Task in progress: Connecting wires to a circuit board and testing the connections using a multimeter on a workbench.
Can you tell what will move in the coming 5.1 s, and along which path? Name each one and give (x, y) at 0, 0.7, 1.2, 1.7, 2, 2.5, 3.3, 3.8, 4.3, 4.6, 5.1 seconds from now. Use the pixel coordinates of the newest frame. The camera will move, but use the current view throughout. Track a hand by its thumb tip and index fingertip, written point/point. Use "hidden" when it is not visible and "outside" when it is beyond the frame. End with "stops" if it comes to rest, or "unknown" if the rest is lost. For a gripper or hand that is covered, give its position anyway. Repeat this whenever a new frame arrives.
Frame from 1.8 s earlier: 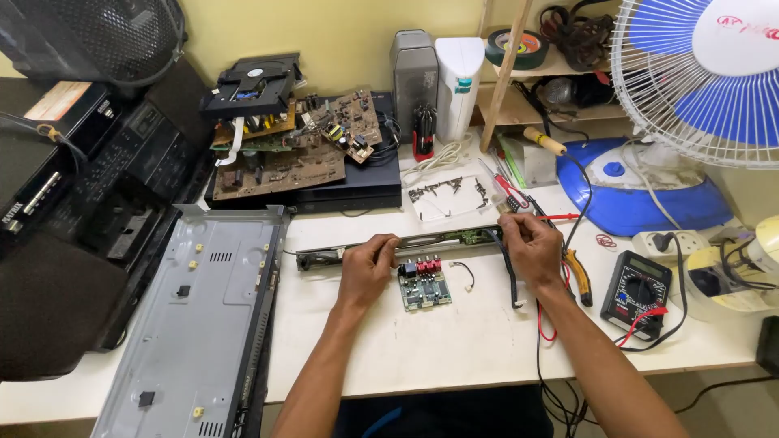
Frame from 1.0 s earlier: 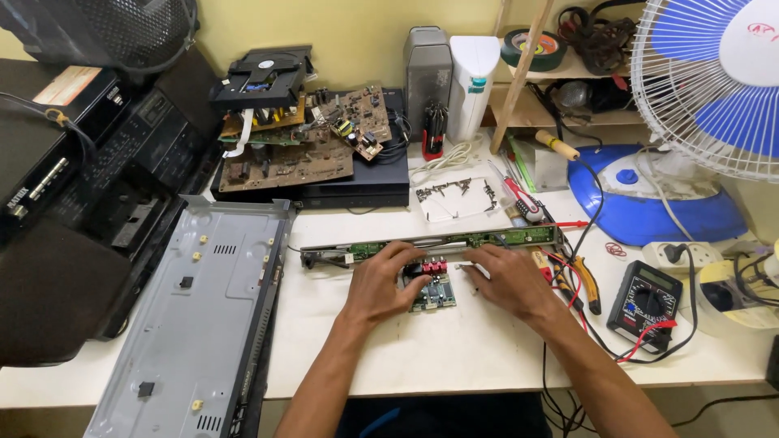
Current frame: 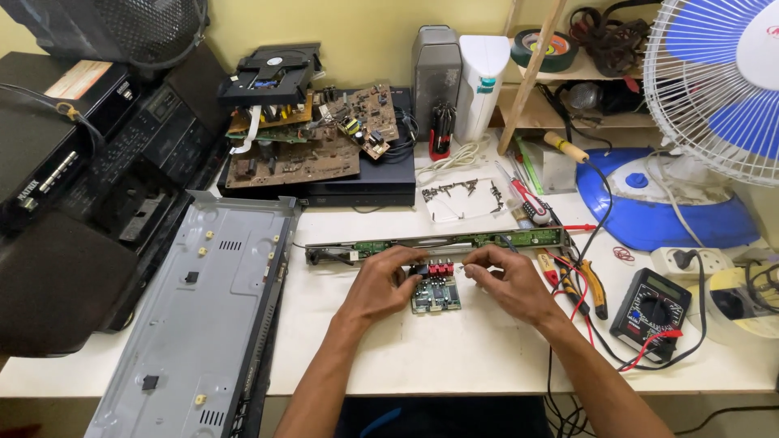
short black wire with white connectors: (470, 269) (469, 271) (467, 271) (469, 270) (466, 271) (465, 272) hidden hidden (467, 271) (488, 271) (485, 274)
left hand: (417, 281)/(430, 258) (420, 282)/(429, 254) (420, 283)/(428, 259) (423, 283)/(428, 259) (422, 284)/(429, 259) (421, 284)/(428, 260) (422, 283)/(426, 263) (421, 282)/(427, 262) (413, 278)/(425, 262) (416, 281)/(429, 270) (426, 284)/(438, 275)

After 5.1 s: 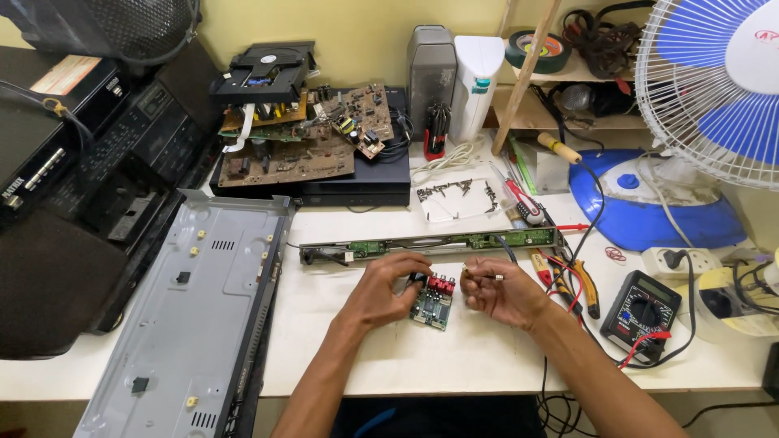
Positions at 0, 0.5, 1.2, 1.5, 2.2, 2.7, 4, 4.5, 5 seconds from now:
short black wire with white connectors: (480, 274) (451, 279) (448, 257) (459, 252) (476, 244) (472, 252) (454, 269) hidden hidden
left hand: (421, 284)/(433, 275) (445, 281)/(443, 277) (433, 274)/(437, 270) (450, 296)/(443, 264) (440, 337)/(447, 262) (428, 336)/(446, 260) (407, 327)/(442, 250) (415, 324)/(446, 254) (413, 329)/(438, 254)
right hand: (470, 272)/(466, 272) (445, 275)/(451, 277) (448, 264)/(444, 255) (455, 260)/(453, 256) (473, 253)/(467, 253) (470, 263)/(464, 264) (457, 282)/(454, 283) (444, 291)/(443, 295) (440, 294)/(448, 299)

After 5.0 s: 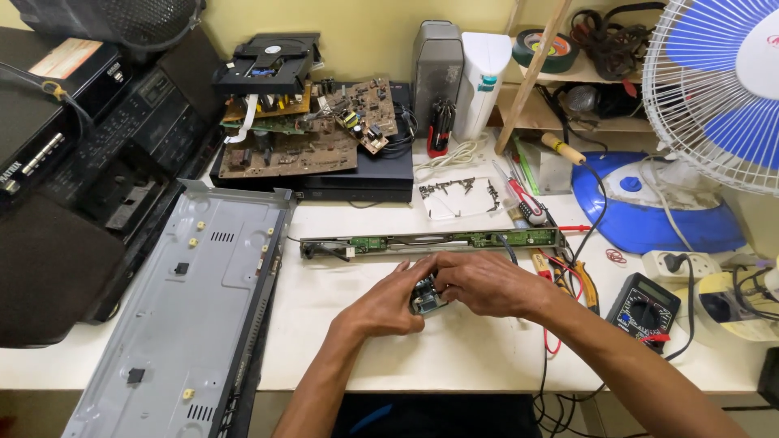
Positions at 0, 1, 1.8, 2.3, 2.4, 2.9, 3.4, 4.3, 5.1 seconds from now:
left hand: (413, 326)/(440, 251) (411, 327)/(440, 250) (412, 327)/(441, 249) (413, 325)/(444, 250) (413, 325)/(443, 251) (414, 322)/(443, 250) (410, 323)/(442, 252) (415, 324)/(445, 253) (435, 331)/(435, 268)
right hand: (441, 291)/(449, 297) (441, 297)/(443, 299) (450, 300)/(445, 294) (451, 298)/(442, 287) (452, 299)/(443, 291) (452, 295)/(445, 291) (450, 298)/(447, 293) (446, 304)/(443, 298) (508, 318)/(503, 309)

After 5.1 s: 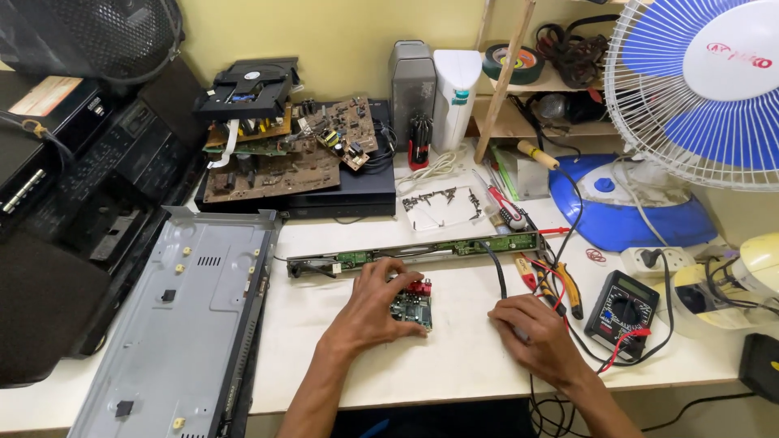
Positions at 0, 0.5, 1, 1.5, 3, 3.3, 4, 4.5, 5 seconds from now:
left hand: (424, 339)/(421, 277) (424, 339)/(421, 276) (424, 339)/(418, 272) (421, 338)/(418, 268) (396, 263)/(408, 249) (387, 264)/(402, 243) (387, 268)/(401, 245) (379, 260)/(396, 240) (382, 263)/(397, 244)
right hand: (494, 322)/(489, 313) (502, 315)/(501, 290) (549, 289)/(552, 272) (541, 295)/(547, 274) (552, 256)/(555, 238) (516, 261)/(512, 241) (502, 259)/(497, 247) (505, 250)/(501, 243) (477, 327)/(465, 302)

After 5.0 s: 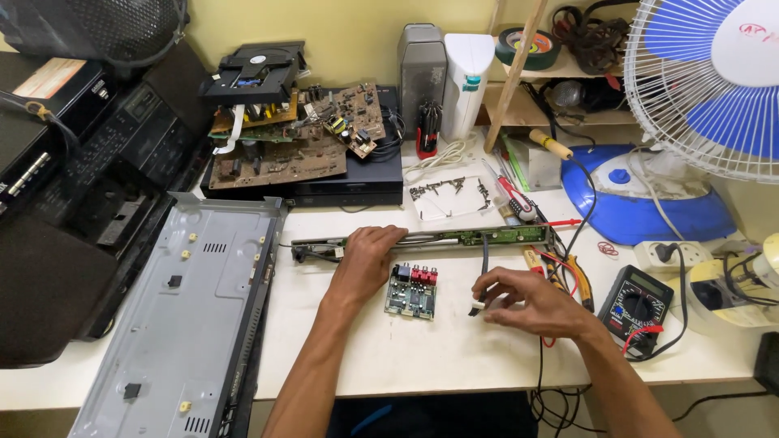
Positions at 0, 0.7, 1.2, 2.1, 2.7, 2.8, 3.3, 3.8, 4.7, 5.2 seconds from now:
left hand: (389, 253)/(405, 234) (392, 255)/(408, 234) (397, 259)/(418, 243) (414, 317)/(417, 247) (414, 327)/(421, 262) (414, 328)/(420, 262) (416, 327)/(420, 259) (421, 324)/(422, 257) (417, 321)/(418, 251) (417, 319)/(419, 250)
right hand: (486, 320)/(474, 295) (477, 290)/(474, 289) (477, 304)/(466, 289) (486, 294)/(476, 281) (485, 294)/(476, 281) (485, 293)/(476, 280) (510, 296)/(479, 269) (530, 125)/(533, 108) (535, 123)/(541, 102) (528, 116)/(540, 118)

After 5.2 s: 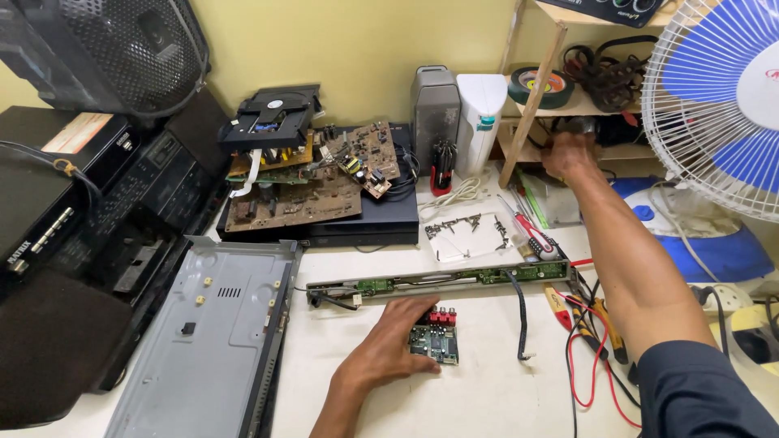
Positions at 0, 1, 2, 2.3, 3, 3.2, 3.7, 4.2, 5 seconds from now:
right hand: (542, 153)/(555, 154) (579, 149)/(570, 132) (575, 150)/(569, 158) (570, 146)/(566, 149) (550, 134)/(554, 130) (541, 127)/(550, 109) (561, 146)/(556, 154) (605, 147)/(596, 144) (607, 167)/(598, 144)

